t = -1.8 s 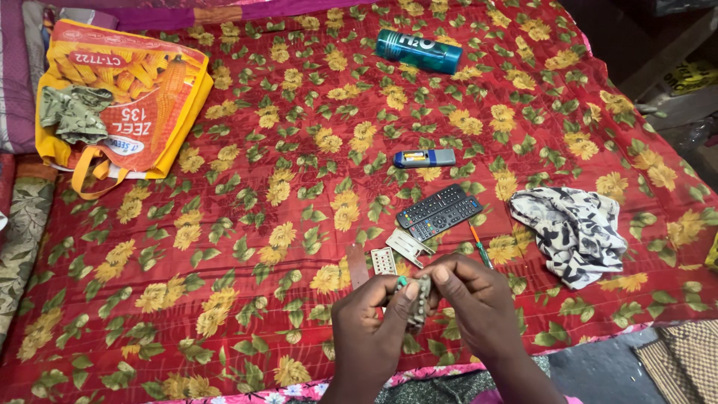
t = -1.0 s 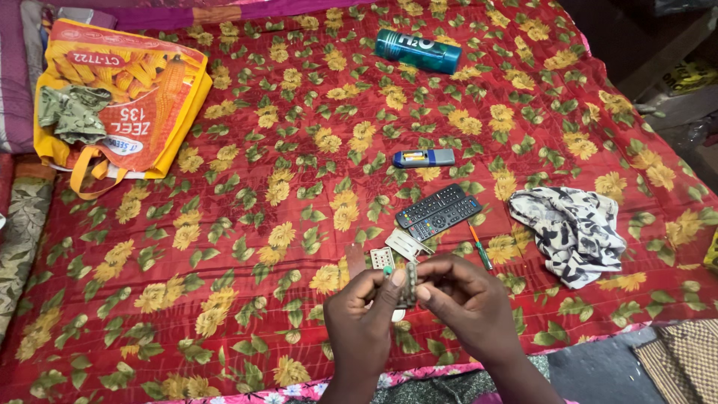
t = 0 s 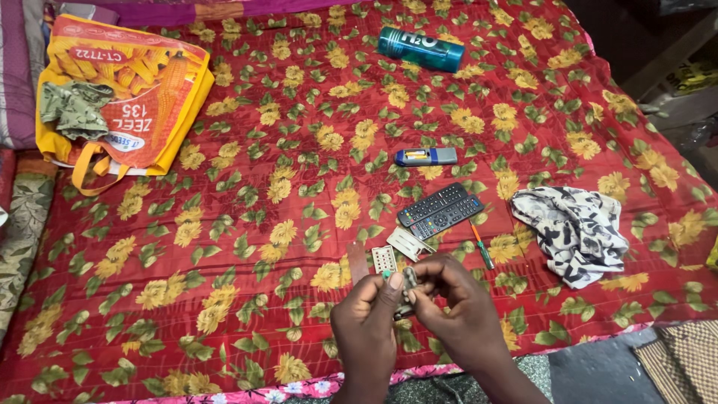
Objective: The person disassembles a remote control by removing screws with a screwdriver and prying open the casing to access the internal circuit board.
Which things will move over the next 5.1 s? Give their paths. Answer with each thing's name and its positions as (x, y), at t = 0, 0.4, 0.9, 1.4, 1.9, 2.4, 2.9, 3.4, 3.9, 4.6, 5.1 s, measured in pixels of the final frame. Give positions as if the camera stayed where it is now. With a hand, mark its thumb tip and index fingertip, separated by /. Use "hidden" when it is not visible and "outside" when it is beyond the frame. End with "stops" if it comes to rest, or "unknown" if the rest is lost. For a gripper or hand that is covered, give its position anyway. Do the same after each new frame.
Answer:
grey rubber remote keypad: (407, 292) (412, 288) (421, 295) (407, 287) (422, 291) (422, 291) (415, 305) (436, 325) (406, 318) (403, 300) (413, 302)
left hand: (395, 280)/(405, 290) (400, 277)/(411, 288) (414, 285)/(423, 298) (390, 277)/(407, 286) (413, 283)/(411, 304) (405, 282)/(412, 303) (395, 297)/(410, 305) (431, 320)/(431, 308) (389, 305)/(402, 304) (385, 287)/(396, 299) (405, 291)/(411, 292)
right hand: (412, 297)/(412, 278) (420, 287)/(421, 273) (420, 274)/(430, 280) (424, 301)/(414, 272) (431, 288)/(429, 279) (443, 269)/(428, 281) (424, 323)/(421, 268) (437, 306)/(424, 298) (416, 315)/(405, 276) (415, 304)/(409, 285) (427, 289)/(424, 285)

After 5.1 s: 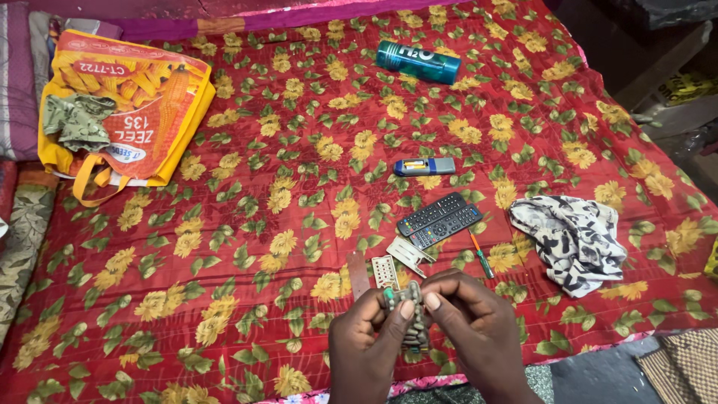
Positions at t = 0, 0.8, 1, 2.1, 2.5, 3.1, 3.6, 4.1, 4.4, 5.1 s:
grey rubber remote keypad: (414, 315) (417, 322) (415, 323) (417, 330) (419, 334) (415, 325) (412, 333) (417, 324) (415, 308) (421, 312)
left hand: (406, 305)/(412, 305) (410, 306)/(419, 312) (409, 303)/(417, 313) (414, 310)/(418, 314) (421, 315)/(411, 320) (411, 302)/(398, 324) (412, 306)/(399, 327) (414, 304)/(404, 324) (409, 296)/(399, 313) (417, 300)/(420, 286)
right hand: (429, 302)/(425, 298) (438, 283)/(429, 303) (434, 295)/(422, 291) (434, 310)/(422, 294) (431, 306)/(423, 298) (436, 308)/(428, 284) (431, 314)/(422, 289) (432, 309)/(424, 281) (429, 311)/(428, 299) (432, 302)/(433, 296)

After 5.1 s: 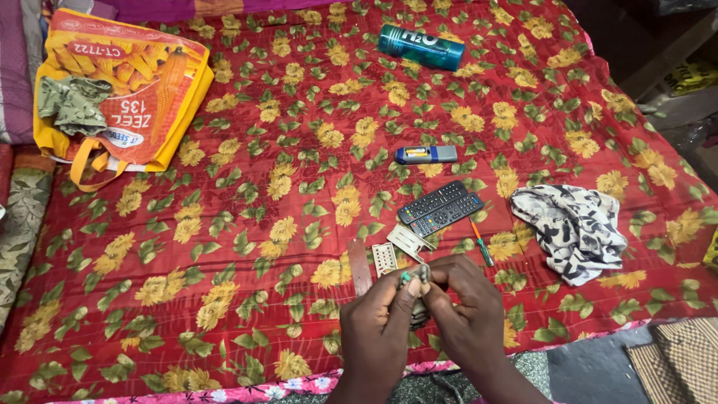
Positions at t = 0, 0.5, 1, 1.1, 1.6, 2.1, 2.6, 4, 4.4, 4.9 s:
right hand: (429, 287)/(430, 282) (432, 282)/(418, 280) (429, 291)/(420, 284) (429, 289)/(422, 285) (434, 293)/(428, 293) (444, 266)/(430, 290) (425, 297)/(424, 283) (432, 298)/(425, 289) (431, 297)/(431, 296) (441, 270)/(433, 280)

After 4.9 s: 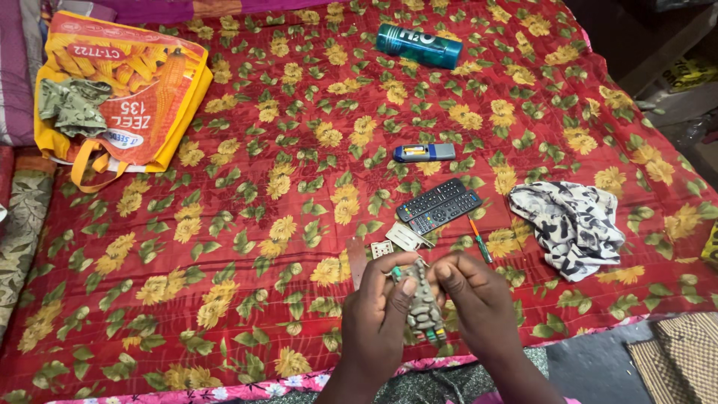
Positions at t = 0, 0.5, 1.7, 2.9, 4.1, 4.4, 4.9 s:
grey rubber remote keypad: (423, 301) (420, 298) (426, 303) (420, 291) (407, 291) (407, 294) (412, 298)
left hand: (410, 281)/(411, 258) (410, 282)/(408, 253) (417, 281)/(416, 269) (403, 270)/(397, 243) (391, 266)/(377, 235) (391, 264)/(376, 234) (398, 264)/(390, 236)
right hand: (441, 269)/(433, 280) (432, 301)/(422, 259) (427, 264)/(424, 282) (418, 303)/(411, 275) (411, 301)/(413, 304) (417, 307)/(418, 303) (410, 289)/(418, 295)

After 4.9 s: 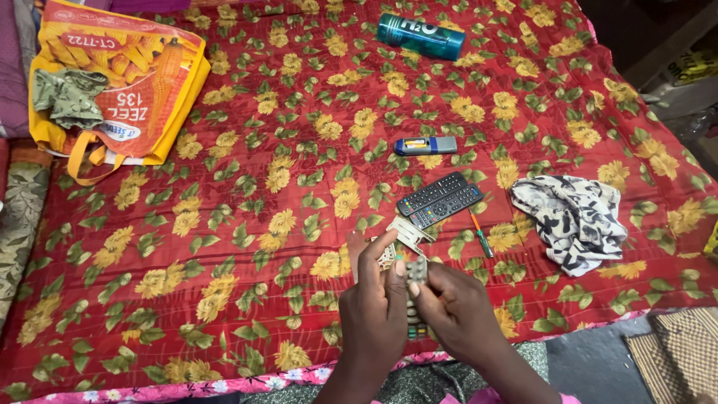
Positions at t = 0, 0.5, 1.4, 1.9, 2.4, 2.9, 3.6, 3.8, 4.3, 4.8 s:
grey rubber remote keypad: (413, 295) (405, 291) (408, 291) (420, 297) (424, 300) (420, 304) (418, 297) (418, 295) (418, 275) (414, 270)
left hand: (398, 262)/(390, 233) (386, 258)/(371, 227) (388, 256)/(377, 225) (403, 264)/(398, 233) (408, 267)/(400, 234) (407, 266)/(398, 236) (401, 262)/(390, 229) (403, 261)/(391, 229) (419, 272)/(389, 226) (411, 270)/(382, 224)
right hand: (411, 286)/(419, 292) (418, 296)/(413, 292) (424, 298)/(414, 291) (427, 306)/(433, 306) (426, 305)/(425, 310) (433, 308)/(424, 312) (428, 310)/(425, 296) (430, 293)/(429, 304) (427, 286)/(425, 287) (430, 292)/(424, 283)

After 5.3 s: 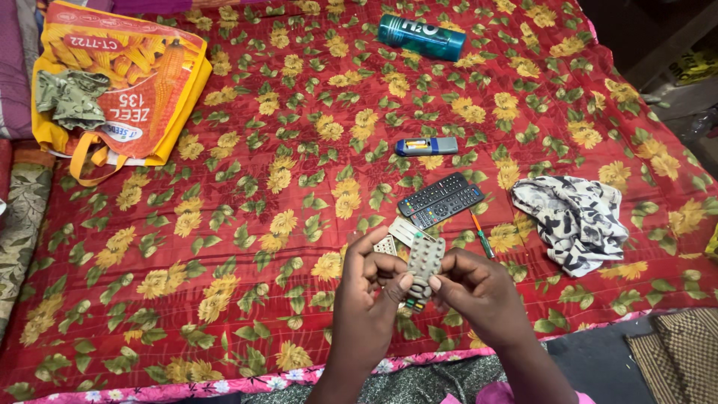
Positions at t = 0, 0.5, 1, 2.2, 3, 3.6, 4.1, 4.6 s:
left hand: (409, 275)/(383, 232) (414, 284)/(395, 235) (415, 275)/(387, 244) (411, 290)/(389, 238) (408, 281)/(381, 268) (404, 275)/(373, 253) (409, 280)/(385, 251) (418, 290)/(387, 251)
right hand: (435, 282)/(432, 277) (433, 286)/(431, 282) (459, 260)/(434, 271) (444, 286)/(437, 274) (437, 280)/(430, 249) (430, 285)/(422, 267) (441, 291)/(440, 285) (436, 295)/(457, 299)

